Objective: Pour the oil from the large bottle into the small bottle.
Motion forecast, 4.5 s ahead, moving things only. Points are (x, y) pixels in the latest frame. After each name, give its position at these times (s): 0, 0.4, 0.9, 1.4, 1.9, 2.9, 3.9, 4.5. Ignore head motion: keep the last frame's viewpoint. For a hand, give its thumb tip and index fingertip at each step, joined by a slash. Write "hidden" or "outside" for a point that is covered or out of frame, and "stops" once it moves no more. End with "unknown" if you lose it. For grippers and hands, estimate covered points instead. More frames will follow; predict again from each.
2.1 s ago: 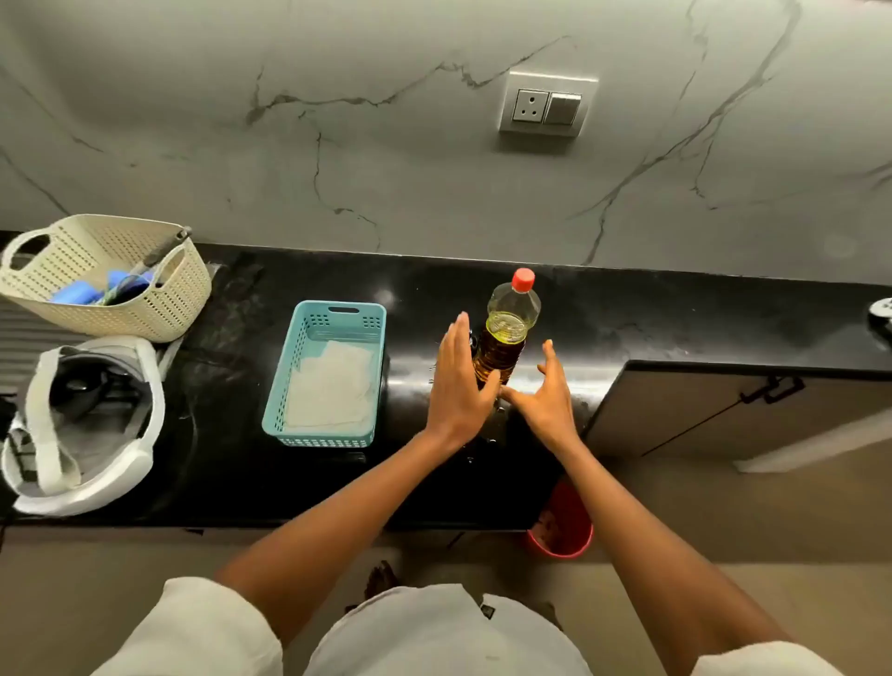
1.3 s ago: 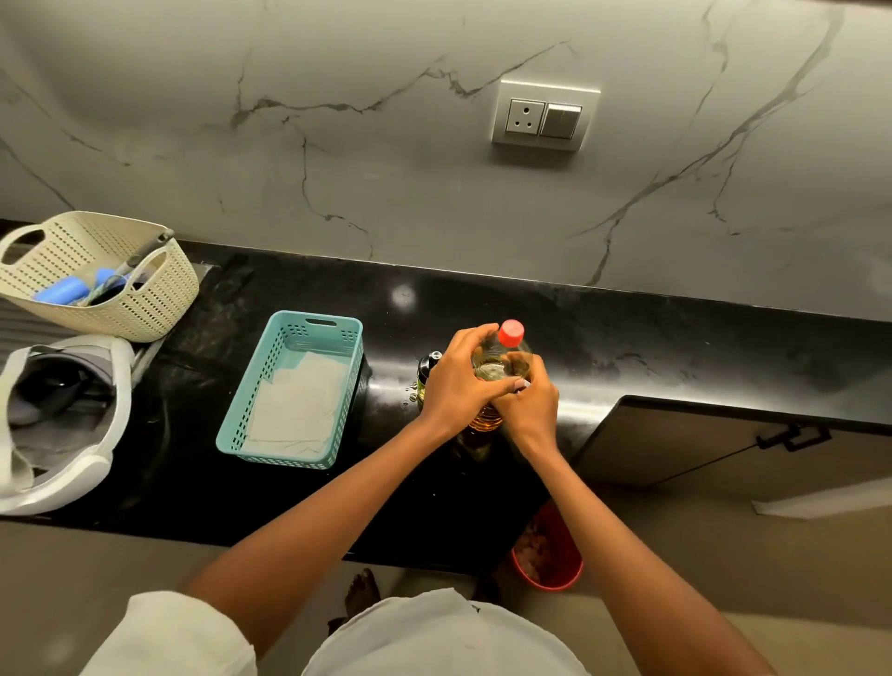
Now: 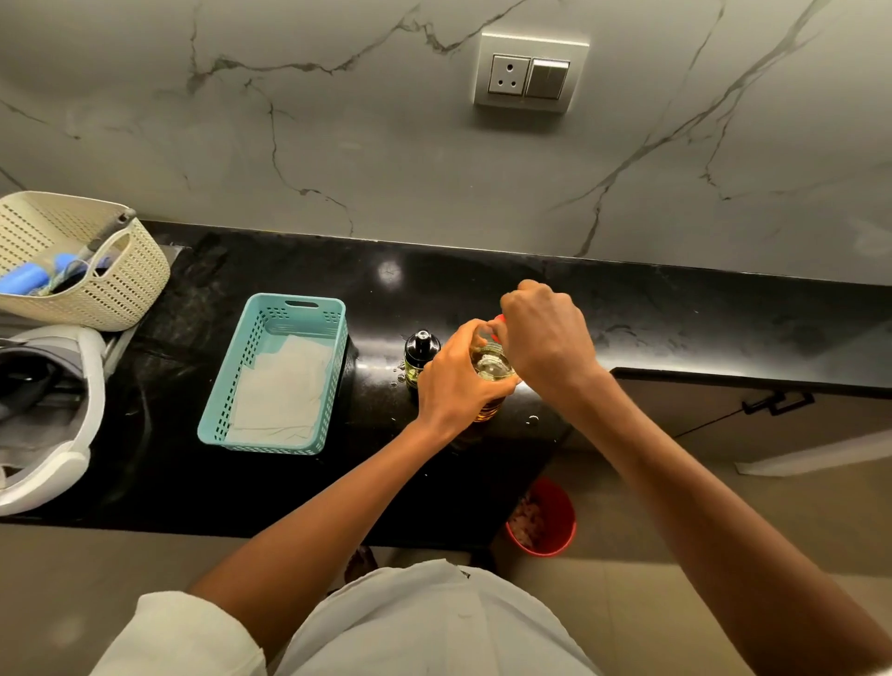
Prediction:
red bottle cap: (499, 322) (496, 330) (495, 332) (499, 331) (503, 331) (510, 332) (465, 476) hidden
left hand: (525, 373)/(486, 324) (526, 381)/(487, 334) (526, 383)/(491, 340) (527, 384)/(493, 338) (525, 388)/(494, 342) (524, 387)/(490, 338) (523, 389)/(486, 340) (409, 402)/(375, 350)
right hand: (495, 323)/(507, 312) (489, 332)/(506, 319) (501, 349)/(510, 347) (493, 336)/(499, 319) (495, 334)/(503, 325) (500, 335)/(514, 313) (461, 483)/(465, 458) (434, 414)/(444, 390)

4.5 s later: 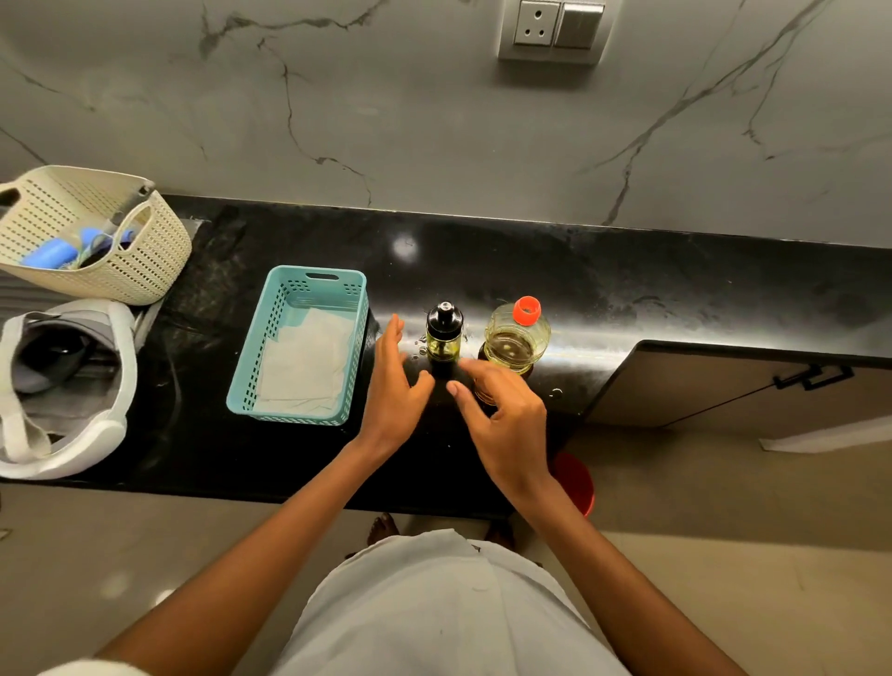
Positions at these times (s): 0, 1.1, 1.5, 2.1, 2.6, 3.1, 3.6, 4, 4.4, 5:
large plastic oil bottle: (511, 348) (511, 348) (511, 348) (511, 348) (511, 348) (511, 348) (508, 350) (530, 344) (523, 310) (536, 343)
small glass oil bottle: (443, 344) (411, 382) (409, 393) (419, 389) (420, 390) (421, 390) (421, 390) (434, 373) (440, 368) (433, 361)
black pour-spout cap: (445, 318) (416, 372) (415, 381) (455, 445) (449, 447) stops
left hand: (432, 374)/(397, 322) (437, 392)/(432, 372) (441, 403)/(429, 387) (447, 412)/(426, 371) (449, 413)/(427, 373) (448, 413)/(427, 374) (449, 414)/(428, 375) (465, 399)/(447, 361) (472, 392)/(449, 353) (465, 383)/(440, 341)
right hand: (458, 385)/(468, 360) (426, 374)/(425, 369) (417, 378)/(420, 368) (454, 457)/(471, 463) (451, 456)/(467, 451) (477, 368)/(553, 322) (478, 342)/(510, 334) (497, 341)/(532, 326) (502, 338)/(531, 299) (507, 371)/(523, 333)

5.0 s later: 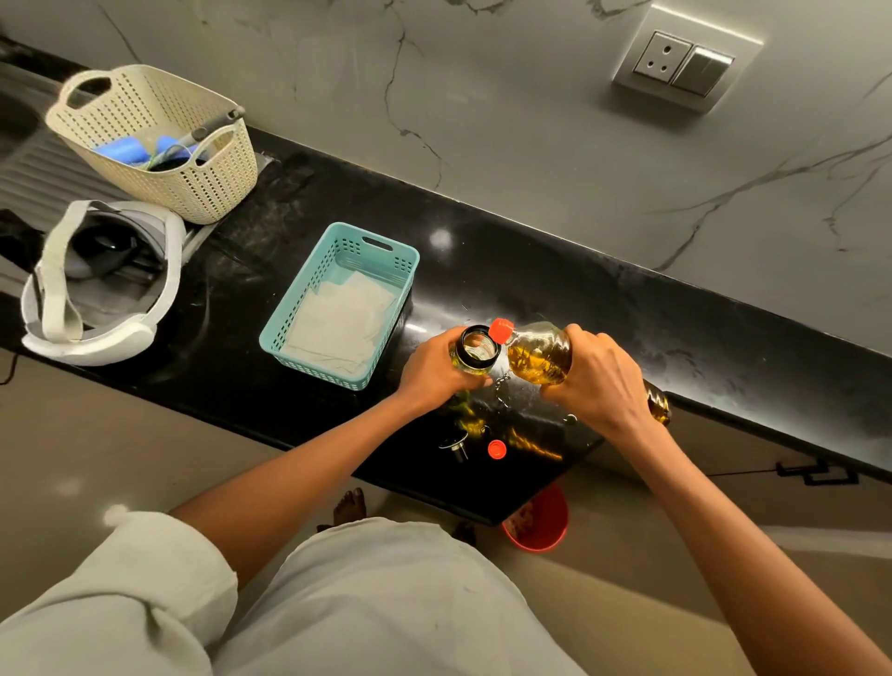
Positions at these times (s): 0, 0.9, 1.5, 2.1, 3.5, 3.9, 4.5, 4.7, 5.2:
large plastic oil bottle: (574, 365) (597, 374) (605, 376) (610, 379) (568, 380) (591, 379) (579, 359) stops
left hand: (494, 384)/(479, 337) (494, 383)/(481, 337) (496, 386)/(484, 340) (499, 388)/(486, 342) (503, 393)/(493, 342) (497, 396)/(487, 348) (482, 398)/(472, 359) stops
right hand: (539, 384)/(567, 352) (552, 384)/(573, 352) (560, 387)/(578, 351) (563, 387)/(580, 350) (539, 406)/(567, 375) (556, 368)/(588, 352) (550, 342)/(586, 338) (551, 345)/(588, 341) (547, 350)/(587, 345)

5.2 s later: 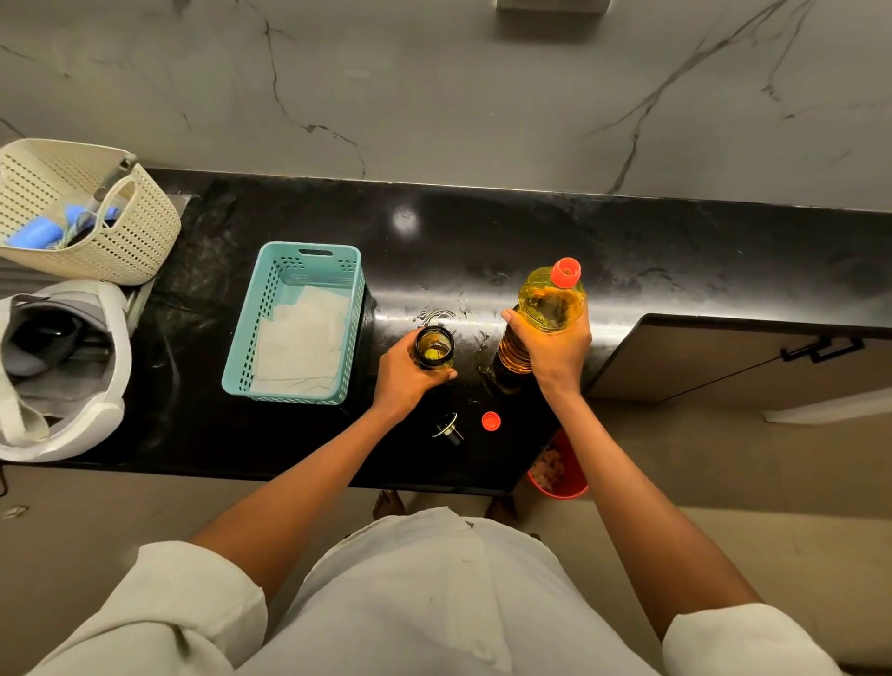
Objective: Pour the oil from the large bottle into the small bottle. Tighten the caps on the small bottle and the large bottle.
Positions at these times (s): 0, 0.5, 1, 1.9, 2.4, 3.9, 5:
red bottle cap: (491, 421) (491, 421) (491, 421) (491, 421) (491, 421) hidden (572, 268)
black pour-spout cap: (447, 429) (447, 429) (447, 429) (446, 336) (429, 343) stops
left hand: (457, 379)/(439, 342) (456, 387)/(432, 337) (456, 386)/(429, 337) (457, 378)/(436, 340) (455, 375)/(437, 339) (463, 436)/(466, 387) (589, 327)/(560, 266)
right hand: (506, 312)/(547, 294) (525, 352)/(568, 336) (437, 458)/(449, 418) (448, 347)/(449, 325) (438, 344)/(424, 322) (492, 422)/(490, 406) (567, 279)/(576, 247)

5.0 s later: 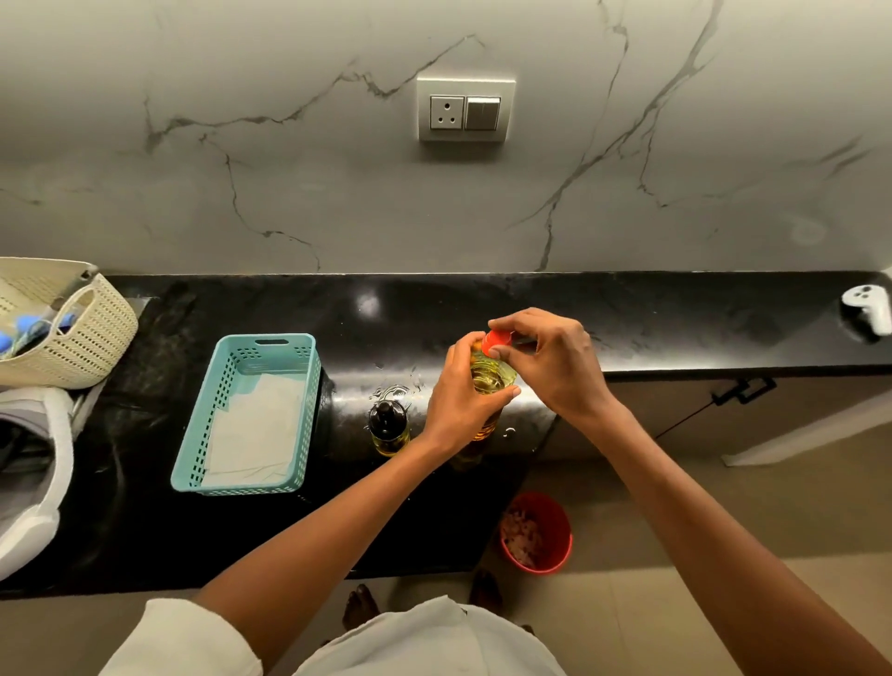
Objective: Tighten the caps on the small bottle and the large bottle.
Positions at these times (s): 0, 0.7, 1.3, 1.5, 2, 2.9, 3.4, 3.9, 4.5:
large plastic oil bottle: (488, 382) (487, 380) (486, 382) (486, 383) (488, 383) (486, 391) (489, 389) (491, 385) (512, 327)
red bottle cap: (496, 339) (489, 337) (488, 339) (488, 340) (491, 339) (498, 342) (502, 344) (510, 338) (528, 276)
small glass oil bottle: (390, 433) (390, 433) (390, 433) (390, 433) (390, 433) (386, 435) (385, 433) (407, 419) (455, 356)
black pour-spout cap: (387, 415) (387, 415) (387, 415) (387, 415) (387, 415) (387, 417) (387, 416) (409, 402) (458, 337)
left hand: (521, 389)/(490, 337) (521, 387)/(490, 338) (524, 389)/(489, 337) (521, 389)/(487, 338) (517, 389)/(484, 339) (411, 456)/(370, 419) (409, 442)/(379, 411) (433, 426)/(410, 396) (469, 372)/(456, 336)
right hand: (493, 349)/(497, 321) (483, 331)/(489, 324) (491, 334)/(496, 323) (486, 342)/(486, 321) (490, 345)/(495, 334) (452, 408)/(491, 382) (454, 399)/(491, 376) (461, 394)/(492, 371) (483, 338)/(513, 317)

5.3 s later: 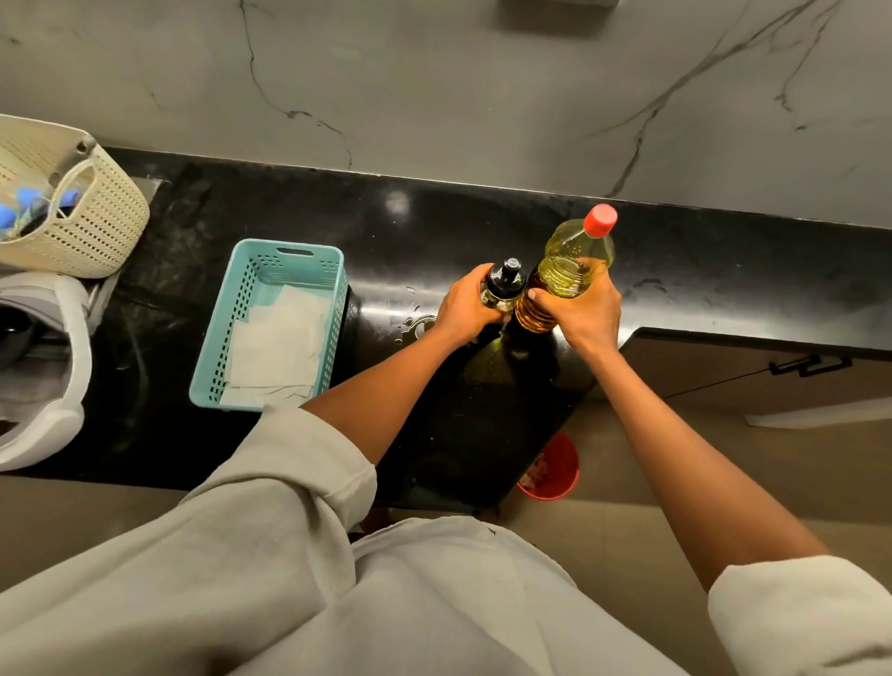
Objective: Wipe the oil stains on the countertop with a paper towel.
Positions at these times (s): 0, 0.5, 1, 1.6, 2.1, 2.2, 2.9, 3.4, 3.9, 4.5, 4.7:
white paper towel: hidden hidden hidden hidden hidden (276, 351) (261, 345) (260, 340) (429, 418) (456, 408) (459, 406)
left hand: (509, 324)/(492, 271) (375, 359)/(344, 321) (214, 391)/(172, 369) (218, 393)/(184, 365) (216, 393)/(187, 366) (216, 393)/(187, 366) (222, 391)/(192, 364) (281, 387)/(228, 331) (413, 414)/(422, 412) (437, 406)/(441, 407) (442, 399)/(446, 404)
right hand: (529, 290)/(571, 264) (436, 365)/(448, 352) (246, 364)/(255, 332) (238, 340)/(247, 327) (246, 337)/(250, 333) (247, 335)/(250, 332) (264, 322)/(275, 319) (279, 322)/(292, 312) (436, 411)/(466, 389) (475, 417)/(479, 409) (477, 414)/(500, 385)

